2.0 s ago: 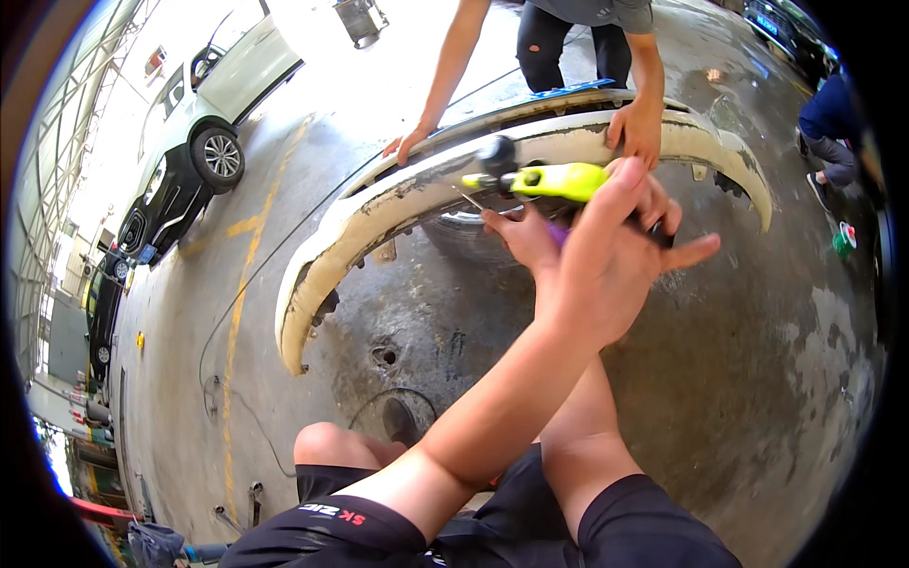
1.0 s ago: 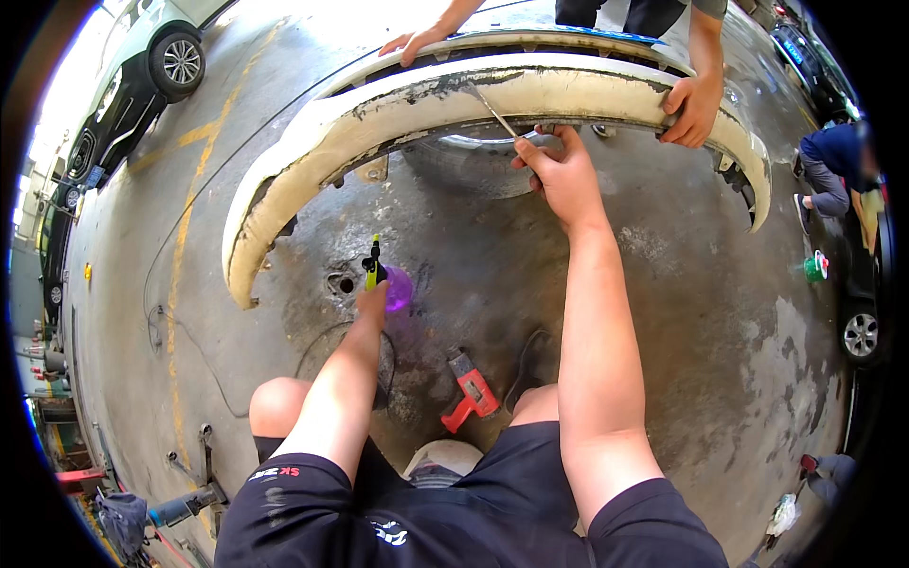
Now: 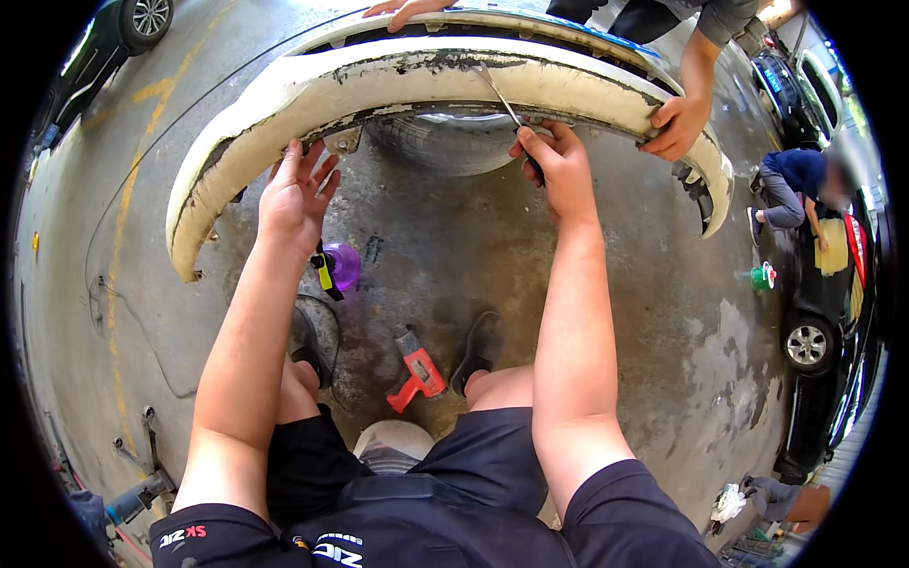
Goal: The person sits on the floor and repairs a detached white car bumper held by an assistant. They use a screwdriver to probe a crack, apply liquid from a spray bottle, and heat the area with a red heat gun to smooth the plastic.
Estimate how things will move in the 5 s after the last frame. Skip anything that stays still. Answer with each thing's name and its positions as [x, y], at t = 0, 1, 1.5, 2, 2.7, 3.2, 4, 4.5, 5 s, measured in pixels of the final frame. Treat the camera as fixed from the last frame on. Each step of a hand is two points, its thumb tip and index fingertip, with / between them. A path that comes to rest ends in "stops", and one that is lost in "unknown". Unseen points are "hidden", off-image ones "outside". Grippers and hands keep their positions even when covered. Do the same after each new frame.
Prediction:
blue-handled screwdriver: [517, 122] [508, 119] [473, 131] [470, 120] [559, 127] [507, 138] [543, 120] [649, 138] [627, 171]
left hand: [292, 143]/[304, 138] [303, 145]/[313, 147] [301, 145]/[315, 145] [300, 146]/[312, 145] [301, 145]/[312, 145] [300, 149]/[312, 147] [299, 146]/[312, 144] [314, 145]/[322, 147] [397, 391]/[392, 376]
right hand: [520, 128]/[526, 123] [510, 129]/[536, 123] [480, 146]/[496, 162] [477, 133]/[488, 143] [545, 134]/[531, 157] [505, 143]/[501, 167] [546, 127]/[525, 157] [679, 129]/[619, 142] [650, 157]/[606, 167]

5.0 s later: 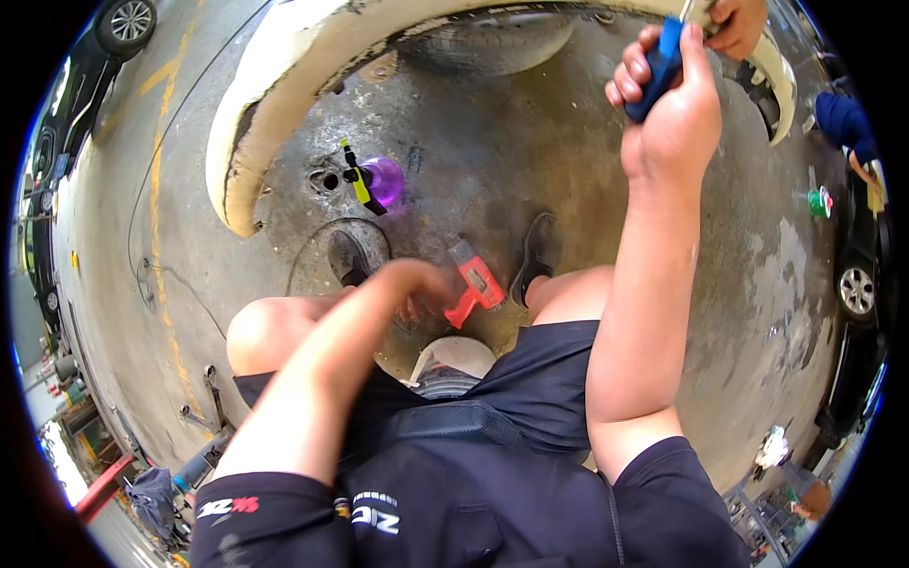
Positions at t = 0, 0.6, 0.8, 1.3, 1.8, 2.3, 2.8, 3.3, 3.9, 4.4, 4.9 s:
blue-handled screwdriver: [668, 50] [637, 56] [664, 50] [689, 60] [615, 38] [535, 39] [526, 47] stops
red heat gun: [477, 283] [476, 279] [479, 275] [385, 185] [400, 109] [449, 112] stops
left hand: [453, 305]/[448, 290] [478, 302]/[459, 292] [479, 298]/[459, 283] [414, 225]/[411, 183] [434, 158]/[424, 144] [471, 153]/[461, 126] [472, 160]/[460, 124] stops
right hand: [692, 35]/[643, 46] [660, 38]/[614, 42] [688, 48]/[642, 49] [705, 60]/[662, 60] [633, 37]/[594, 58] [543, 39]/[520, 70] [530, 57]/[509, 74] stops

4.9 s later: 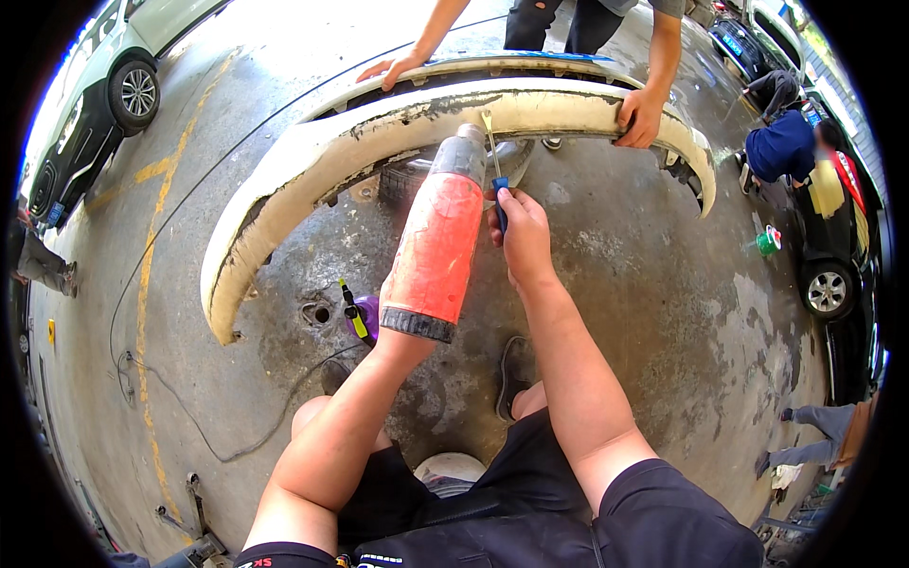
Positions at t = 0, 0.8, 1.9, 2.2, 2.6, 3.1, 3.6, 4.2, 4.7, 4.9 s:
blue-handled screwdriver: [500, 182] [500, 185] [527, 174] [548, 160] [554, 159] [564, 230] [525, 214] [521, 202] stops
left hand: [460, 272]/[448, 248] [460, 276]/[448, 251] [457, 274]/[446, 256] [452, 267]/[445, 252] [453, 270]/[444, 253] [458, 272]/[444, 252] [457, 275]/[447, 252] [444, 265]/[442, 241] stops
right hand: [503, 192]/[486, 199] [503, 194]/[487, 203] [527, 186]/[530, 181] [548, 185]/[553, 165] [571, 181]/[571, 167] [582, 187]/[572, 173] [547, 178]/[531, 147] [541, 156]/[533, 140] [537, 157]/[533, 144] [542, 145]/[534, 146]

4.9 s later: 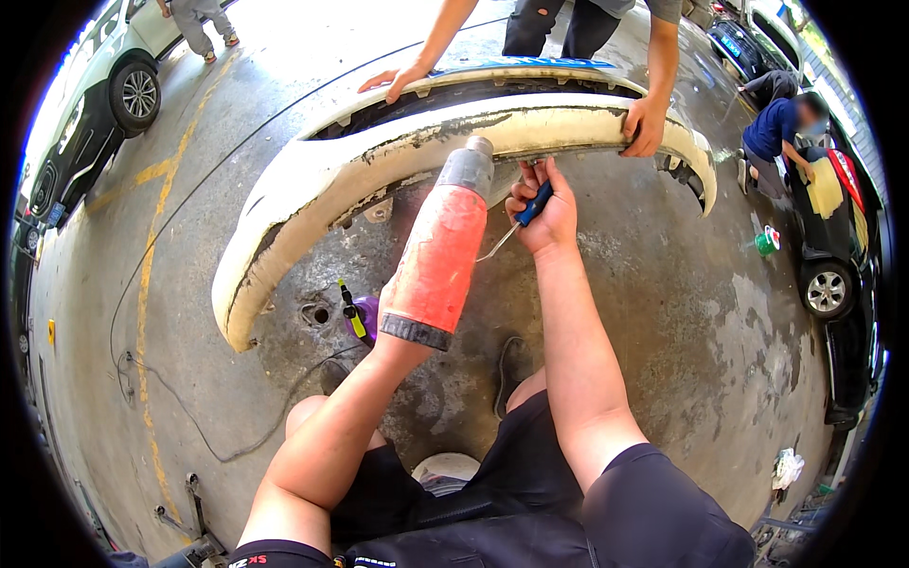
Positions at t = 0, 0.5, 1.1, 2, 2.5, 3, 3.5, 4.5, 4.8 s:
blue-handled screwdriver: [527, 214] [525, 219] [559, 191] [565, 157] [516, 173] [505, 179] stops
left hand: [455, 278]/[450, 252] [459, 284]/[451, 259] [463, 288]/[451, 265] [459, 285]/[451, 262] [457, 287]/[449, 263] [449, 287]/[446, 264] [449, 293]/[448, 267] stops
right hand: [548, 163]/[540, 163] [542, 166]/[534, 168] [594, 186]/[566, 180] [591, 171]/[576, 150] [522, 182]/[517, 178] [510, 184]/[505, 188] [515, 184]/[510, 196] stops

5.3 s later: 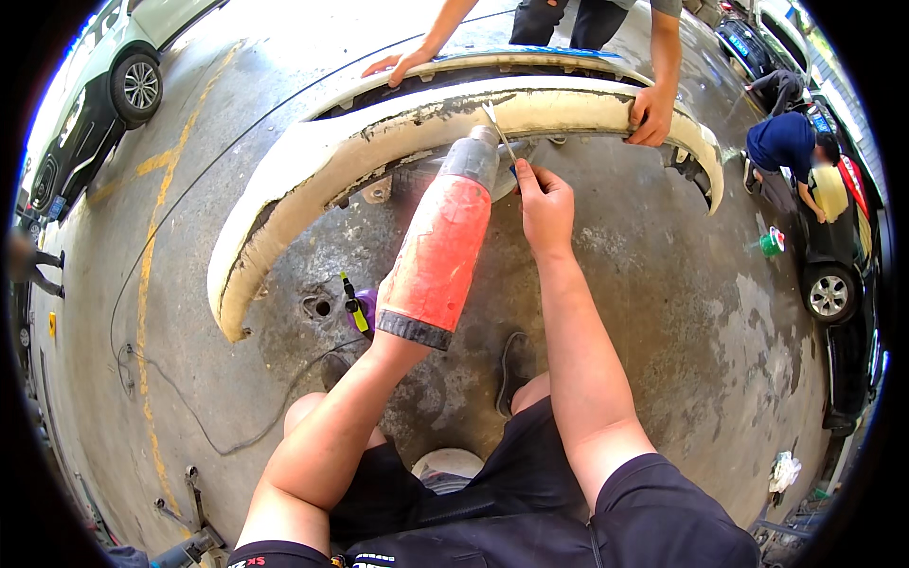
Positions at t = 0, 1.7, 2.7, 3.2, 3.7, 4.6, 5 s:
blue-handled screwdriver: [513, 162] [509, 148] [509, 148] [508, 145] [490, 145] [496, 134] [496, 141]
red heat gun: [439, 244] [476, 365] stops
left hand: [454, 275]/[444, 255] [435, 156]/[443, 142] [448, 137]/[446, 135] [449, 137]/[447, 137] [449, 139]/[450, 140] [451, 142]/[446, 140] [458, 145]/[460, 145]
right hand: [520, 163]/[513, 177] [522, 157]/[518, 179] [515, 157]/[509, 169] [514, 152]/[509, 167] [492, 157]/[479, 171] [505, 144]/[498, 176] [502, 143]/[497, 181]

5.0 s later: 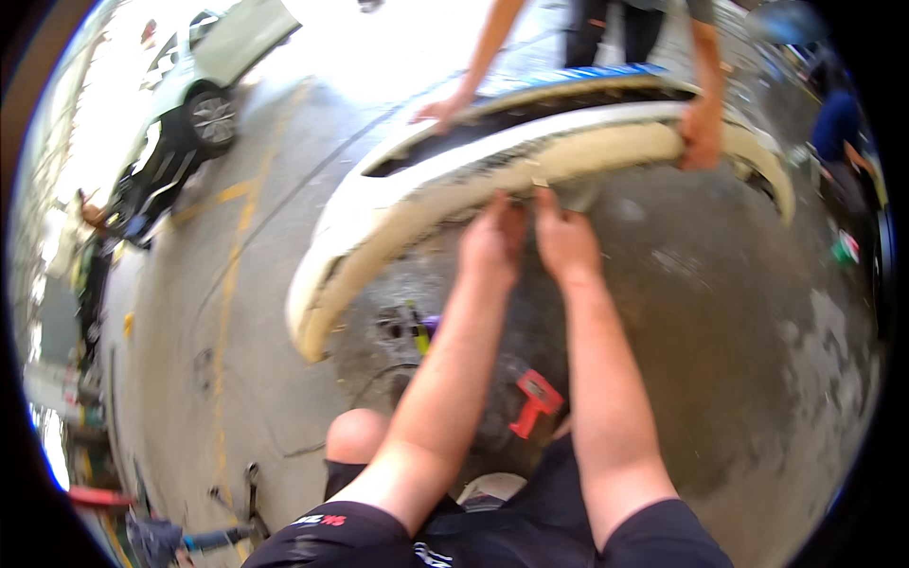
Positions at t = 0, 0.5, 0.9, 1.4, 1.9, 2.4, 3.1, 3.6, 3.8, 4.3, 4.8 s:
purple spray bottle with yellow-green nozzle: [425, 328] [425, 328] [425, 328] [425, 328] [425, 328] [425, 328] [435, 337] [511, 332] [514, 320] [480, 313] [456, 298]
blue-handled screwdriver: [541, 185] [556, 186] [554, 187] [547, 187] [557, 218] [554, 212] [556, 216] [548, 198] [547, 196] [558, 215] [564, 216]
left hand: [504, 192]/[508, 190] [514, 200]/[513, 198] [512, 201]/[511, 199] [507, 202]/[513, 206] [505, 205]/[509, 200] [512, 254]/[514, 245] [446, 341]/[443, 342] [493, 329]/[490, 350] [484, 319]/[477, 350] [464, 305]/[452, 347] [445, 291]/[436, 334]
right hand: [544, 189]/[547, 223] [559, 194]/[568, 236] [558, 195]/[564, 239] [550, 196]/[547, 222] [552, 195]/[555, 202] [551, 192]/[555, 204] [553, 192]/[557, 207] [548, 191]/[552, 203] [547, 191]/[550, 202] [551, 193]/[555, 206] [557, 192]/[562, 207]

